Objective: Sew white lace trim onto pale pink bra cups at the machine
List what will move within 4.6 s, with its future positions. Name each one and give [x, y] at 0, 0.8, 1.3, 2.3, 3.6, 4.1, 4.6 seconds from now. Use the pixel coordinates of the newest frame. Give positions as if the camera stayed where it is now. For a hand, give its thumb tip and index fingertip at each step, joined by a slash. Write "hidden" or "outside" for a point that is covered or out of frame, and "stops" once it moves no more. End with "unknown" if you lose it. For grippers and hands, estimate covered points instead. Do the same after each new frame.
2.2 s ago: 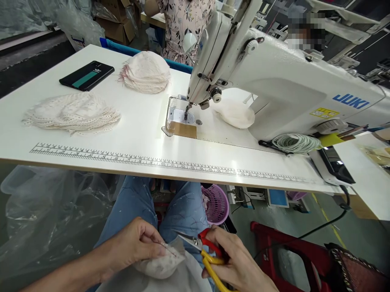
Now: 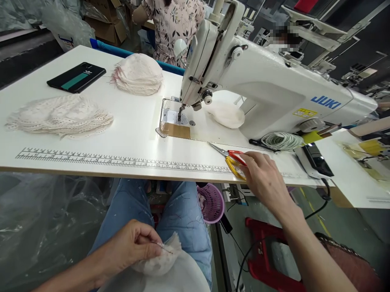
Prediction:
scissors with red and yellow handles: [232, 159] [236, 160] [236, 160] [199, 256] [198, 255] [198, 254] [230, 222]
left hand: [169, 253]/[162, 254] [167, 257]/[159, 260] [169, 253]/[164, 258] [167, 255]/[165, 255] [169, 252]/[165, 254] [170, 253]/[166, 253] [167, 248]/[164, 245]
right hand: [241, 167]/[235, 160] [168, 255]/[170, 253] [219, 192]/[218, 189] [214, 272]/[198, 249] [212, 273]/[198, 248] [206, 271]/[197, 248] [227, 228]/[225, 213]

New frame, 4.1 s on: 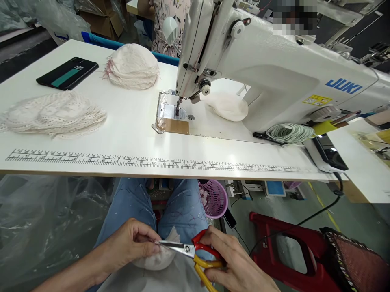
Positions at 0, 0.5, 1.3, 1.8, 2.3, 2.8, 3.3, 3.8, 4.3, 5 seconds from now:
scissors with red and yellow handles: [197, 253] [231, 222] [243, 151] stops
sheer bra cup with lace: [160, 255] [160, 257] [160, 259] [160, 259] [160, 254] [160, 253] [164, 248] [161, 254] [159, 253] [158, 251]
left hand: [167, 254]/[164, 253] [164, 248]/[163, 245] [174, 245]/[164, 253] [162, 263]/[161, 264] [156, 264]/[158, 262] [152, 255]/[156, 261] [158, 251]/[157, 258] [160, 253]/[158, 263] [151, 260]/[151, 263] [147, 261]/[148, 264]
right hand: [207, 270]/[197, 247] [228, 227]/[226, 212] [161, 257]/[170, 245] [163, 265]/[171, 250] [162, 256]/[171, 247] [168, 247]/[175, 240] [170, 245]/[176, 238] [163, 260]/[166, 243] [161, 256]/[168, 245] [168, 247]/[176, 236]

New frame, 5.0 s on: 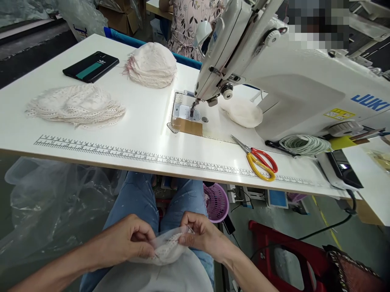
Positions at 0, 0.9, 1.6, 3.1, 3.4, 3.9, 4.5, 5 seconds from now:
left hand: [156, 255]/[156, 259] [160, 253]/[163, 258] [166, 251]/[168, 251] [160, 248]/[165, 256] [161, 250]/[162, 255] [164, 250]/[162, 257] [161, 249]/[156, 257] [163, 251]/[161, 256]
right hand: [178, 244]/[184, 234] [179, 244]/[185, 235] [177, 245]/[183, 236] [171, 252]/[176, 240] [170, 251]/[176, 240] [168, 256]/[174, 244] [170, 260]/[175, 245] [169, 259]/[171, 247]

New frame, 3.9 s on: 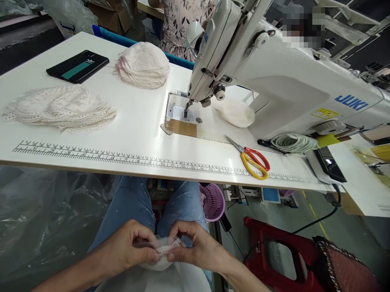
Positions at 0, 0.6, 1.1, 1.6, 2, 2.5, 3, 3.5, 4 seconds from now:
left hand: [160, 257]/[158, 263] [157, 256]/[152, 264] [159, 257]/[157, 263] [159, 258]/[157, 264] [156, 260]/[156, 266] [153, 262]/[152, 265] [158, 254]/[150, 261] [156, 259]/[147, 263] [162, 251]/[152, 260]
right hand: [164, 263]/[170, 249] [166, 267]/[172, 250] [165, 266]/[168, 252] [164, 258]/[168, 253] [163, 254]/[167, 251] [162, 251]/[168, 250] [160, 253]/[166, 248] [166, 261]/[169, 250] [163, 255]/[166, 250]

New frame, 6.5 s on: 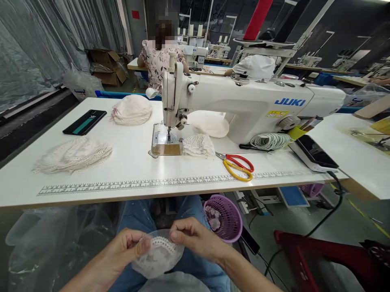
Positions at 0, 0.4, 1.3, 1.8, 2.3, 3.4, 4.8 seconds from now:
sheer bra cup with lace: [157, 253] [159, 250] [162, 250] [166, 246] [167, 246] [169, 262] [171, 248]
left hand: [155, 238]/[161, 251] [163, 236]/[168, 250] [156, 267]/[163, 263] [156, 262]/[160, 256] [160, 262]/[167, 258] [175, 257]/[169, 262] [167, 257]/[173, 267]
right hand: [169, 235]/[175, 248] [174, 245]/[171, 245] [171, 252]/[169, 250] [182, 240]/[182, 248] [184, 245]/[182, 252] [180, 246]/[182, 254] [182, 247]/[172, 251]

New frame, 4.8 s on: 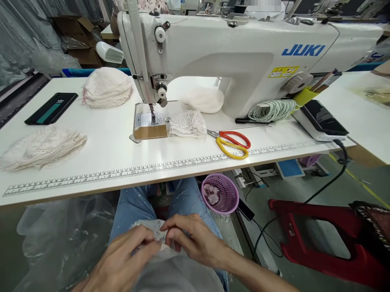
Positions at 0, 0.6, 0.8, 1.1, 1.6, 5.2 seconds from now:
sheer bra cup with lace: [156, 235] [162, 239] [167, 237] [160, 246] [150, 252] [144, 125]
left hand: [151, 244]/[160, 251] [151, 244]/[160, 252] [147, 242]/[160, 248] [160, 237]/[159, 245] [158, 250]/[156, 244] [151, 116]/[155, 120]
right hand: [166, 235]/[157, 238] [180, 236]/[178, 243] [202, 214]/[203, 221] [163, 268]/[163, 234] [157, 250]/[164, 254] [148, 120]/[152, 122]

